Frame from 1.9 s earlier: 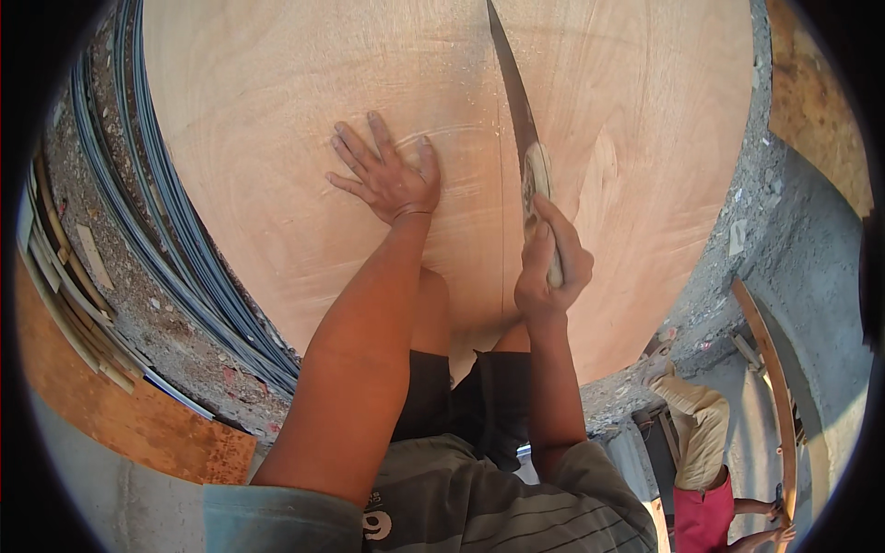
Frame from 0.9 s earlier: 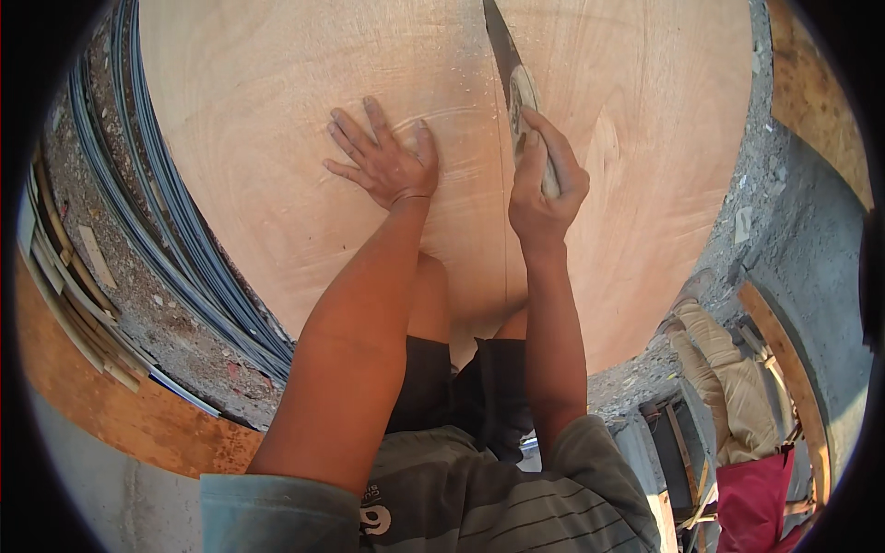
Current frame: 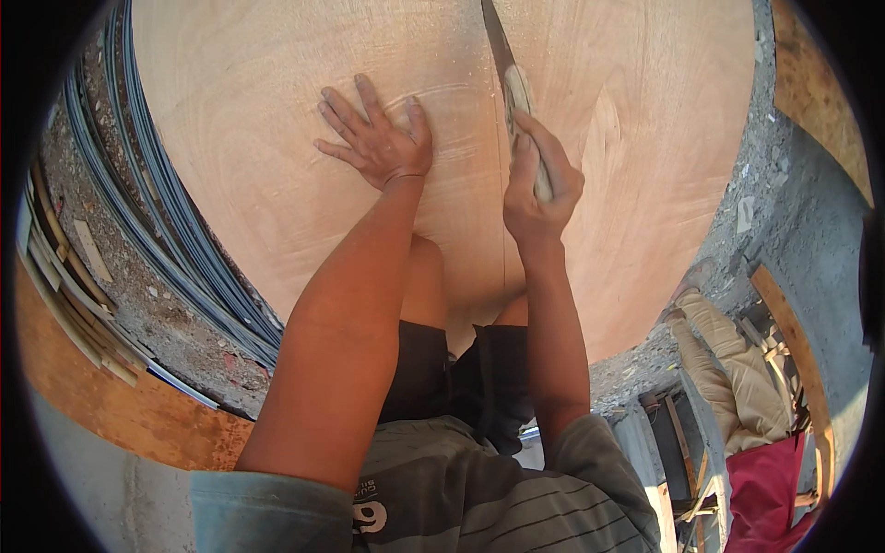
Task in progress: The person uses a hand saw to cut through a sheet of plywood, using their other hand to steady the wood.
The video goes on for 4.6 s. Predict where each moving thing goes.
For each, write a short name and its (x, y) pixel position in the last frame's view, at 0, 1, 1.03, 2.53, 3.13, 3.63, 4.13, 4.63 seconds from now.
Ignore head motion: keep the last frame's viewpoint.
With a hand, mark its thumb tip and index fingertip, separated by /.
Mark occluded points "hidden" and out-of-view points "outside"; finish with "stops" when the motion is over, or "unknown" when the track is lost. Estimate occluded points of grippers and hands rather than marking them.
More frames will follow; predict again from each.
hand saw with pale handle: (510, 72) (507, 114) (515, 148) (527, 230) (519, 153) (510, 129) (513, 118) (510, 129)
right hand: (529, 162)/(518, 134) (535, 207)/(523, 181) (537, 235)/(526, 210) (538, 294)/(531, 269) (530, 227)/(525, 203) (527, 206)/(520, 184) (523, 207)/(516, 185) (520, 210)/(514, 189)

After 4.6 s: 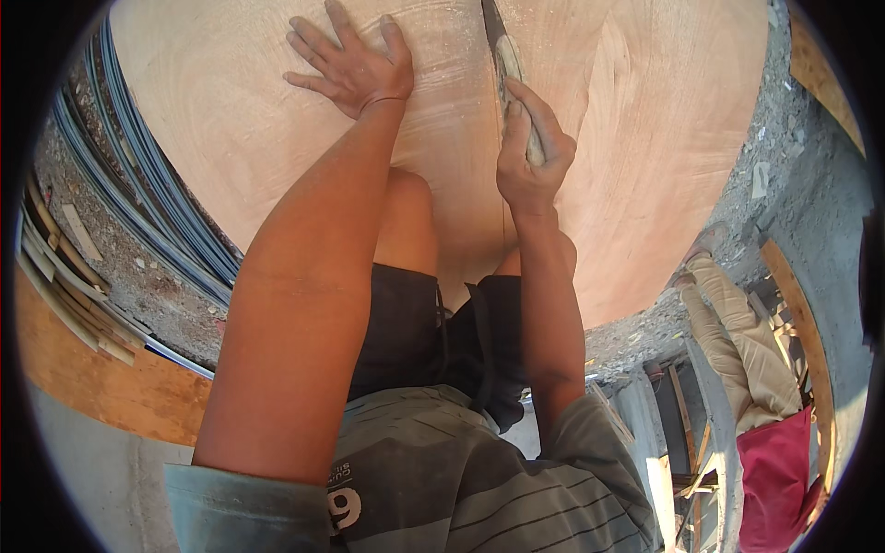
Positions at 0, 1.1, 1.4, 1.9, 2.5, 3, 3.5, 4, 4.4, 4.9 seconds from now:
hand saw with pale handle: (502, 44) (522, 209) (497, 71) (504, 94) stops
right hand: (517, 136)/(509, 111) (531, 270)/(525, 248) (507, 131)/(508, 104) (589, 160)/(622, 165) (575, 146)/(609, 149) (502, 284)/(525, 287) (502, 306)/(527, 307) (502, 301)/(526, 298) (500, 297)/(527, 295) (507, 295)/(532, 294)

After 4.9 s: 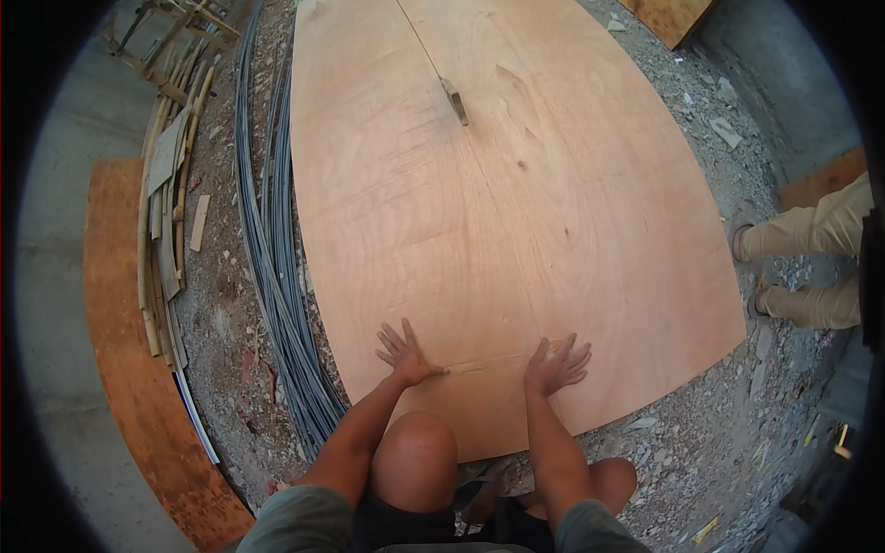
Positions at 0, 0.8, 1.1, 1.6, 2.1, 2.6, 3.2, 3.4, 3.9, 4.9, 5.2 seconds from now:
hand saw with pale handle: (454, 101) (454, 101) (454, 101) (454, 101) (459, 89) (472, 126) (461, 102) (455, 112) (468, 130) stops
left hand: (448, 374)/(399, 321) (446, 350)/(400, 313) (439, 278)/(403, 267) (450, 270)/(418, 256) (452, 276)/(420, 261) stops
right hand: (549, 343)/(580, 336) (554, 331)/(580, 311) (552, 328)/(577, 309) (560, 342)/(585, 324) (452, 99)/(475, 84) (479, 139)/(477, 130) (465, 105)/(463, 102) (464, 118)/(462, 115) (470, 135)/(467, 128) (474, 141)/(471, 133) (472, 142)/(469, 138)

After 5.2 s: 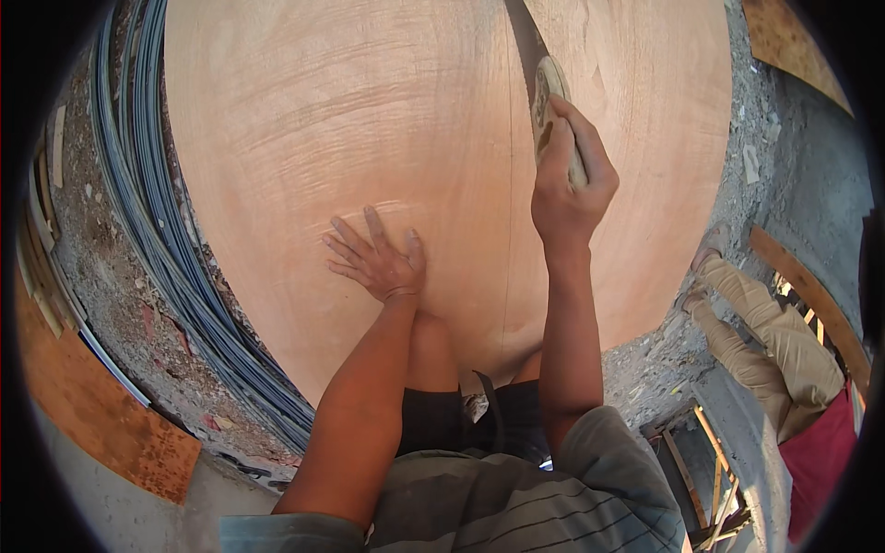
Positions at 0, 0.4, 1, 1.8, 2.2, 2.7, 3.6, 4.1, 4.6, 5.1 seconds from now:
hand saw with pale handle: (542, 66) (541, 79) (569, 151) (539, 107) (535, 71) (551, 145) (543, 85) (543, 142) (538, 153) (542, 185)
right hand: (559, 104)/(550, 83) (556, 135)/(550, 112) (579, 204)/(575, 179) (559, 174)/(554, 150) (554, 128)/(547, 107) (566, 218)/(565, 194) (556, 139)/(549, 116) (559, 208)/(557, 186) (554, 207)/(550, 185) (551, 237)/(547, 214)

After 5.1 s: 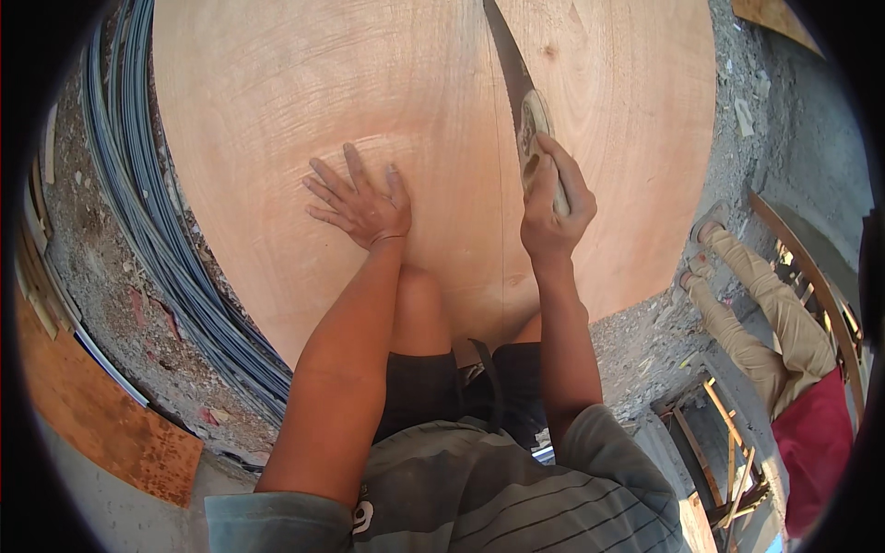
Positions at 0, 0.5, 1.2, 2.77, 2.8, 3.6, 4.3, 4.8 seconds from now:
hand saw with pale handle: (528, 98) (534, 117) (510, 26) outside stops
large pale plywood sheet: (441, 65) (441, 65) (441, 65) (523, 44) (528, 46) (509, 93) (504, 59) outside
right hand: (544, 148)/(536, 126) (544, 165)/(539, 143) (520, 38)/(514, 27) (541, 301)/(554, 315) (541, 302)/(551, 314) (559, 246)/(571, 230) (541, 224)/(575, 216) (541, 222)/(583, 234)

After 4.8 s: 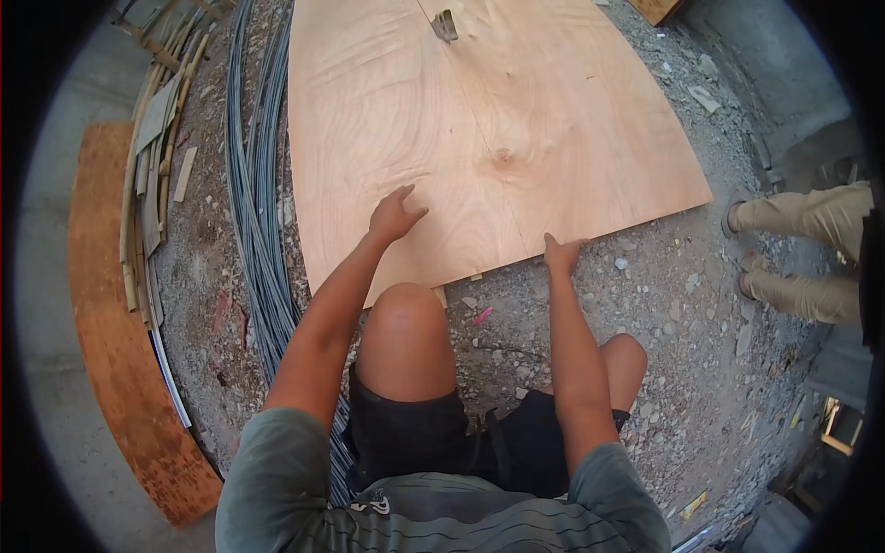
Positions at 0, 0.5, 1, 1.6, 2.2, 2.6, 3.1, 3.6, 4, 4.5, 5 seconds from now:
left hand: (430, 215)/(417, 188) (441, 161)/(421, 137) (436, 169)/(422, 145) (440, 186)/(426, 161) stops
right hand: (548, 236)/(595, 244) (555, 254)/(595, 256) (491, 146)/(513, 126) (431, 26)/(446, 27) (452, 29)/(460, 27) (450, 43)/(457, 36) (453, 44)/(460, 36) (451, 41)/(458, 33) (455, 55)/(461, 44) stops

